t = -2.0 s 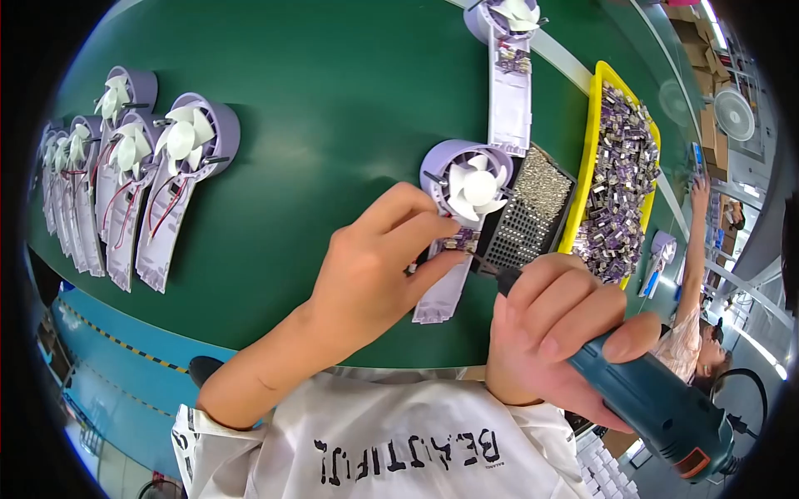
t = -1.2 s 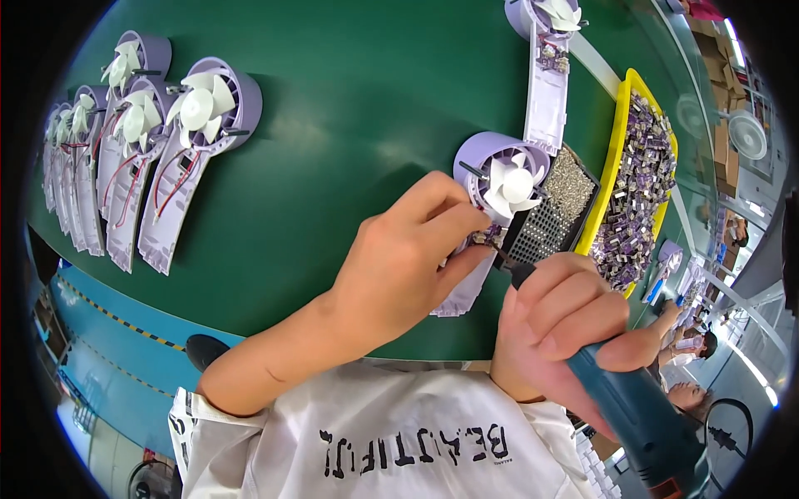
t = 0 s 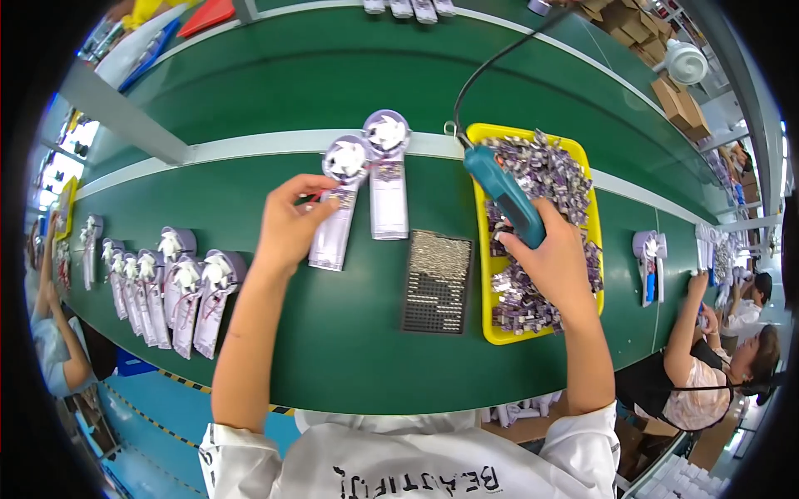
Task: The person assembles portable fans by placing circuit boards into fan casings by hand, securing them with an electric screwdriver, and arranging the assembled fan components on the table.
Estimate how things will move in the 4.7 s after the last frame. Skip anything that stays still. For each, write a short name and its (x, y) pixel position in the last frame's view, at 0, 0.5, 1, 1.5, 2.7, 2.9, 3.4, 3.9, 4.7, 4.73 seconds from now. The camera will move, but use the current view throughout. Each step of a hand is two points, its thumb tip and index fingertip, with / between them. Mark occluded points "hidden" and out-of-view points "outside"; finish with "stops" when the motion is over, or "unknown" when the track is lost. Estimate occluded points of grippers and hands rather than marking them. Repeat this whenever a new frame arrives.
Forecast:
teal electric screwdriver: (506, 197) (510, 194) (544, 242) (405, 320) (468, 329) (446, 338) (396, 352) (393, 354) (418, 346) (425, 346)
lilac fan casing with white blades: (338, 197) (362, 200) (345, 213) stops
lilac fan casing with white blades: (216, 299) (216, 299) (216, 299) (216, 299) (355, 358) (372, 354) (369, 359) (368, 361) (363, 356) (362, 357)
small purple circuit board: hidden hidden hidden (364, 341) (404, 365) (395, 370) hidden hidden (379, 360) (379, 361)
left hand: (337, 205)/(335, 186) (361, 202)/(353, 189) (372, 271)/(348, 222) (365, 361)/(366, 328) (349, 356)/(343, 349) (364, 355)/(360, 349) (358, 355)/(354, 345) (358, 357)/(353, 344) (364, 351)/(360, 345) (363, 351)/(359, 345)
right hand: (505, 237)/(523, 209) (521, 230)/(536, 199) (488, 307)/(502, 275) (369, 352)/(392, 329) (413, 370)/(427, 342) (403, 375)/(415, 352) (392, 375)/(400, 343) (388, 376)/(396, 348) (400, 373)/(405, 345) (400, 374)/(407, 346)

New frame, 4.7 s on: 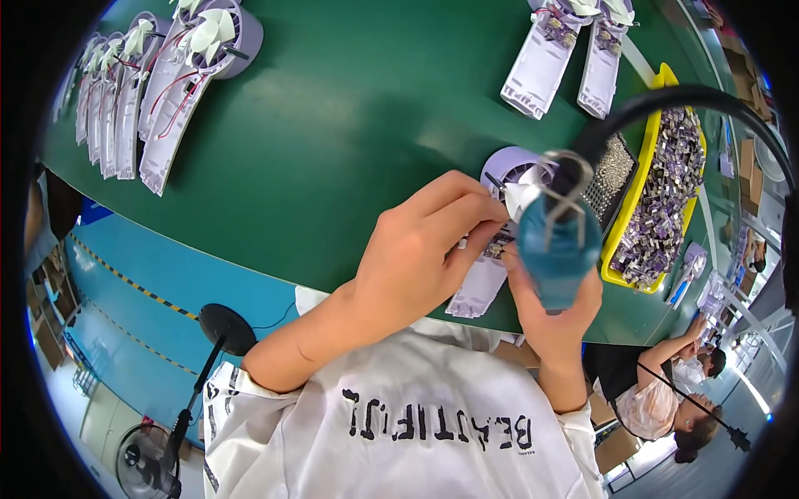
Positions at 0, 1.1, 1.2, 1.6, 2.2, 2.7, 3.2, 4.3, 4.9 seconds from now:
teal electric screwdriver: (558, 247) (533, 230) (526, 230) (506, 250) (682, 337) (676, 336) (690, 350) (684, 353) (662, 375)
lilac fan casing with white blades: (496, 235) (496, 236) (498, 239) (513, 229) (544, 216) (543, 217) (544, 221) (538, 224) (538, 224)
small purple circuit board: (497, 245) (491, 247) (493, 246) (499, 244) (508, 241) (509, 241) (518, 239) (521, 237) (526, 239)
left hand: (486, 224)/(492, 215) (482, 225)/(488, 215) (477, 230)/(489, 219) (466, 257)/(482, 235) (492, 253)/(501, 227) (494, 252)/(502, 228) (502, 251)/(518, 224) (508, 270)/(521, 255) (502, 253)/(521, 230)
right hand: (502, 268)/(538, 237) (499, 265)/(529, 231) (503, 267)/(530, 230) (521, 302)/(535, 254) (686, 379)/(684, 316) (679, 381)/(675, 306) (701, 395)/(705, 335) (695, 394)/(679, 332) (660, 419)/(653, 353)

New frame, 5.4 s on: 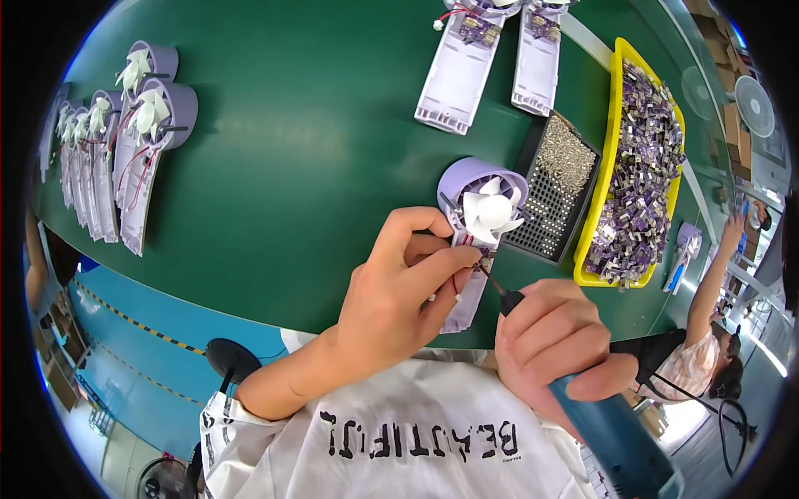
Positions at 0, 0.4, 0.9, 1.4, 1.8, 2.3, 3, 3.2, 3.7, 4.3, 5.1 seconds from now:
teal electric screwdriver: (597, 418) (643, 380) (605, 391) (640, 386) (654, 370) (656, 368) (637, 407) (635, 400) (585, 428) (645, 391) (616, 139)
lilac fan casing with white blades: (477, 241) (477, 243) (476, 242) (475, 244) (478, 245) (477, 245) (477, 245) (477, 243) (483, 236) (377, 228) (394, 7)
small purple circuit board: (477, 256) (480, 259) (480, 260) (480, 261) (482, 258) (481, 258) (482, 258) (482, 256) hidden hidden (396, 4)
left hand: (455, 271)/(471, 257) (449, 276)/(470, 257) (442, 272)/(469, 258) (438, 277)/(469, 255) (464, 287)/(472, 272) (467, 289)/(469, 277) (464, 281)/(477, 257) (461, 271)/(469, 254) (455, 270)/(472, 252) (365, 238)/(363, 218) (392, 17)/outside
right hand: (566, 412)/(580, 377) (657, 412)/(638, 368) (559, 393)/(582, 368) (653, 425)/(631, 370) (672, 422)/(652, 344) (673, 415)/(655, 342) (588, 403)/(617, 380) (568, 389)/(610, 367) (535, 402)/(561, 376) (633, 416)/(622, 371) (618, 184)/(640, 168)

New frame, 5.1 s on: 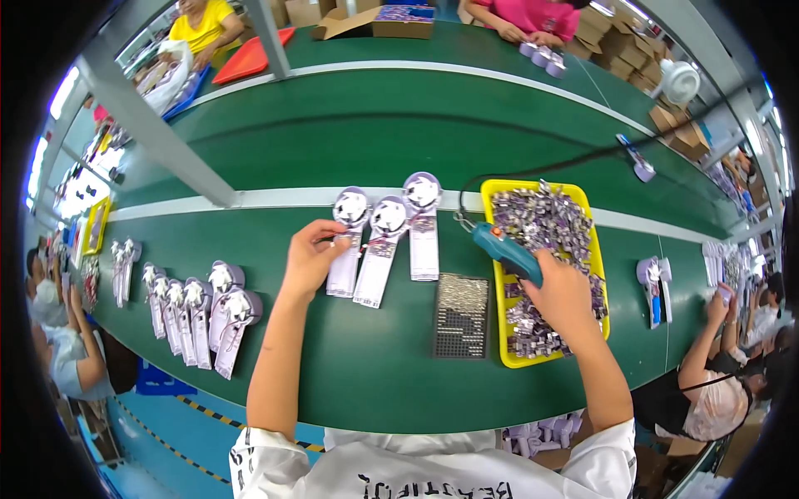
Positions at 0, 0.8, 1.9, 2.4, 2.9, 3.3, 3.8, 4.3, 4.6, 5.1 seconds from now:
teal electric screwdriver: (509, 254) (477, 326) (413, 375) (449, 354) (471, 350) (420, 363) (409, 370) (407, 365) (405, 379) (559, 363)
lilac fan casing with white blades: (235, 329) (235, 329) (235, 329) (240, 343) (386, 373) (389, 376) (389, 374) (392, 370) (396, 369) (417, 361)
small purple circuit board: hidden (424, 370) (389, 385) (416, 385) (430, 383) (401, 379) hidden hidden hidden (420, 370)
left hand: (348, 245)/(343, 232) (376, 357)/(360, 318) (306, 372)/(286, 349) (262, 342)/(258, 338) (383, 374)/(384, 367) (382, 371)/(380, 363) (382, 373)/(377, 363) (382, 376)/(384, 363) (397, 390)/(391, 372) (417, 382)/(415, 363)
right hand: (527, 283)/(538, 262) (439, 364)/(450, 353) (399, 392)/(400, 375) (423, 390)/(430, 362) (435, 388)/(444, 361) (409, 389)/(419, 374) (407, 391)/(417, 370) (413, 385)/(416, 362) (417, 393)/(419, 369) (598, 401)/(540, 336)

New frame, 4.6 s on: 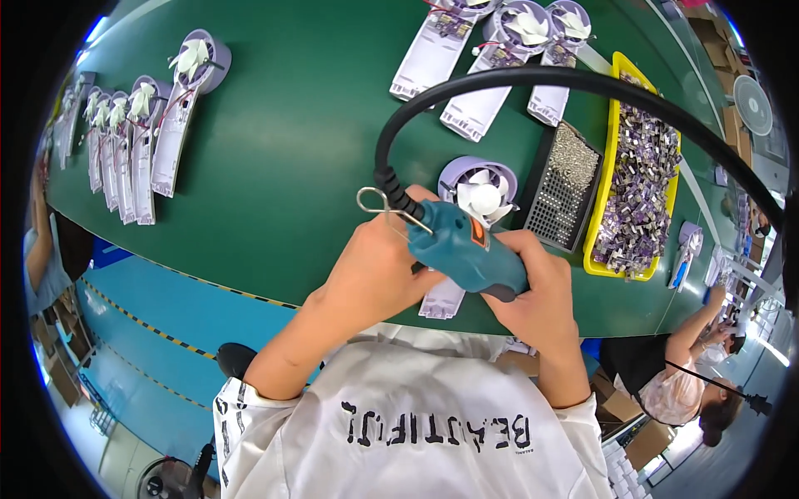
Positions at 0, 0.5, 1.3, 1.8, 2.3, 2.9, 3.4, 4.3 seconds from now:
teal electric screwdriver: (466, 252) (686, 308) (682, 270) (690, 280) (681, 301) (680, 292) (676, 320) (631, 343)
lilac fan casing with white blades: (462, 235) (491, 230) (498, 226) (501, 215) (503, 215) stops
small purple circuit board: hidden (494, 242) (505, 239) (509, 226) stops
left hand: (448, 265)/(451, 238) (480, 259)/(489, 233) (487, 254)/(494, 229) (491, 244)/(501, 215) (493, 250)/(507, 219) (497, 259)/(512, 243) (499, 257)/(512, 229) (489, 239)/(502, 222)
right hand: (476, 275)/(495, 243) (693, 365)/(693, 273) (697, 329)/(677, 229) (698, 347)/(692, 242) (708, 336)/(683, 277) (713, 327)/(681, 273) (644, 316)/(650, 300) (558, 306)/(603, 297)

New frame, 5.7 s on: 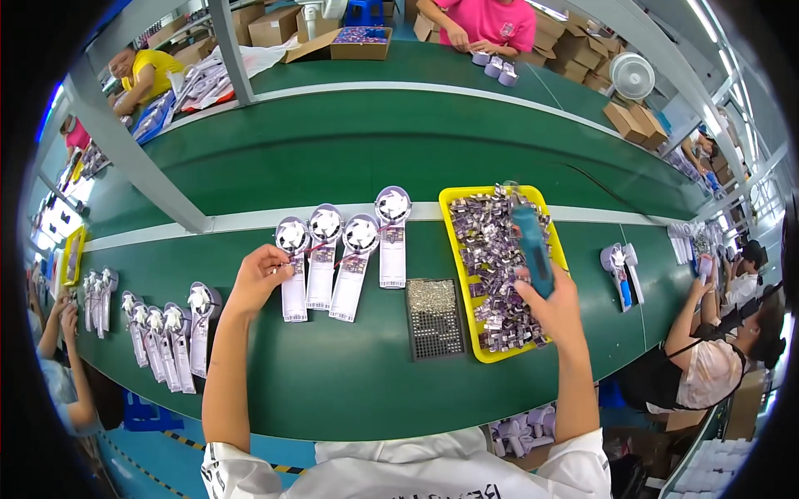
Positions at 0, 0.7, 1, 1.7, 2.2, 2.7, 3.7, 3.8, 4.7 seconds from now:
teal electric screwdriver: (533, 249) (488, 240) (506, 280) (466, 374) (412, 390) (391, 394) (392, 397) (393, 393) (531, 356)
lilac fan casing with white blades: (201, 326) (201, 326) (195, 331) (349, 391) (358, 393) (368, 391) (373, 391) (376, 389) (397, 366)
small purple circuit board: hidden hidden hidden hidden (389, 402) hidden hidden hidden (403, 380)
left hand: (291, 272)/(285, 264) (195, 358)/(178, 342) (211, 326)/(206, 323) (358, 401)/(354, 393) (355, 391)/(350, 387) (362, 394)/(354, 384) (372, 403)/(367, 386) (372, 407)/(369, 393) (401, 389)/(394, 374)
right hand: (521, 284)/(529, 273) (505, 257)/(508, 240) (503, 312)/(509, 300) (461, 389)/(471, 369) (398, 409)/(406, 387) (391, 412)/(390, 382) (405, 406)/(391, 382) (410, 405)/(391, 381) (557, 381)/(514, 345)

